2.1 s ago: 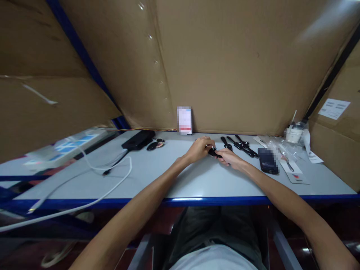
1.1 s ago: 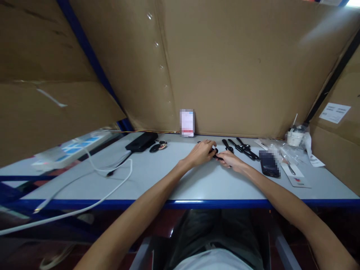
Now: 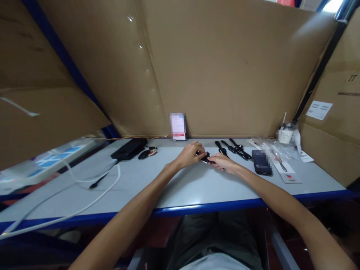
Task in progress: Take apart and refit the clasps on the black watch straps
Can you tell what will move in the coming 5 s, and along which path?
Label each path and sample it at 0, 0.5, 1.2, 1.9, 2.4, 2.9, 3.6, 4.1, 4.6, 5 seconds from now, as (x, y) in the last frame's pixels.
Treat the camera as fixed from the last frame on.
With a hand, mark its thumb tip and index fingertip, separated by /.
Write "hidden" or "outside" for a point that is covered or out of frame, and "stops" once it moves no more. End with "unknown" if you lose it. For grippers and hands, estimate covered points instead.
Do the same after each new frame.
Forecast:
left hand: (206, 152)/(202, 157) (203, 153)/(209, 154) (205, 156)/(209, 154) (208, 154)/(203, 161) (206, 155)/(205, 158) (206, 155)/(207, 157) (206, 156)/(209, 157) (208, 154)/(206, 157) (208, 154)/(209, 157) (209, 154)/(209, 158)

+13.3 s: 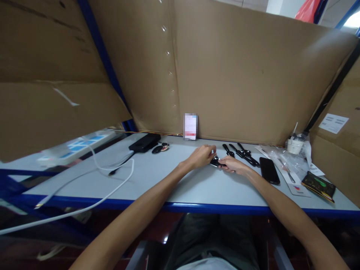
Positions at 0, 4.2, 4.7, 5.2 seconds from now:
black and yellow snack packet: (319, 186) (278, 245) (278, 255) (267, 252)
left hand: (214, 155)/(216, 155) (274, 252)/(279, 267) unknown

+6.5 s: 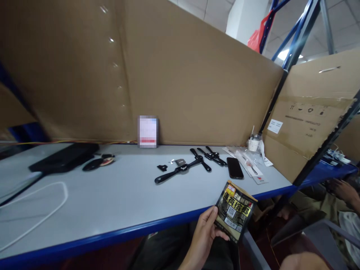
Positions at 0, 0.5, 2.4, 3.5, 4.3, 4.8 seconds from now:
black watch with strap: (183, 168) (183, 168) (183, 168) (183, 168) (191, 167) (199, 162)
black and yellow snack packet: (234, 211) (239, 211) (271, 172) stops

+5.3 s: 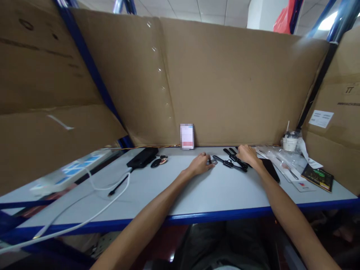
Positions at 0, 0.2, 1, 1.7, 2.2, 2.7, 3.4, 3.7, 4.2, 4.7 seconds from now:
black watch with strap: (233, 157) (233, 157) (235, 155) (219, 145) (215, 149) (216, 151) (230, 144) (228, 146) (225, 149) (215, 155)
small grey square watch cover: (213, 161) (210, 160) (206, 151) (214, 151) (214, 150) (216, 151) (229, 144) (227, 146) (224, 148) hidden
small black clasp piece: (201, 167) (201, 167) (201, 167) (201, 167) (201, 167) (201, 167) (201, 167) (201, 170) (211, 154) (212, 154)
left hand: (214, 165)/(210, 162) (213, 166)/(211, 160) (210, 151)/(205, 153) (213, 152)/(209, 153) (214, 152)/(212, 154) (215, 152)/(213, 157) (197, 165)/(196, 162) (200, 172)/(196, 168) (210, 156)/(205, 156) (212, 152)/(204, 150)
right hand: (239, 155)/(239, 155) (237, 154)/(239, 155) (238, 163)/(237, 161) (219, 150)/(220, 154) (214, 152)/(219, 159) (217, 150)/(219, 159) (232, 145)/(229, 153) (229, 147)/(227, 155) (226, 150)/(224, 158) (215, 155)/(215, 164)

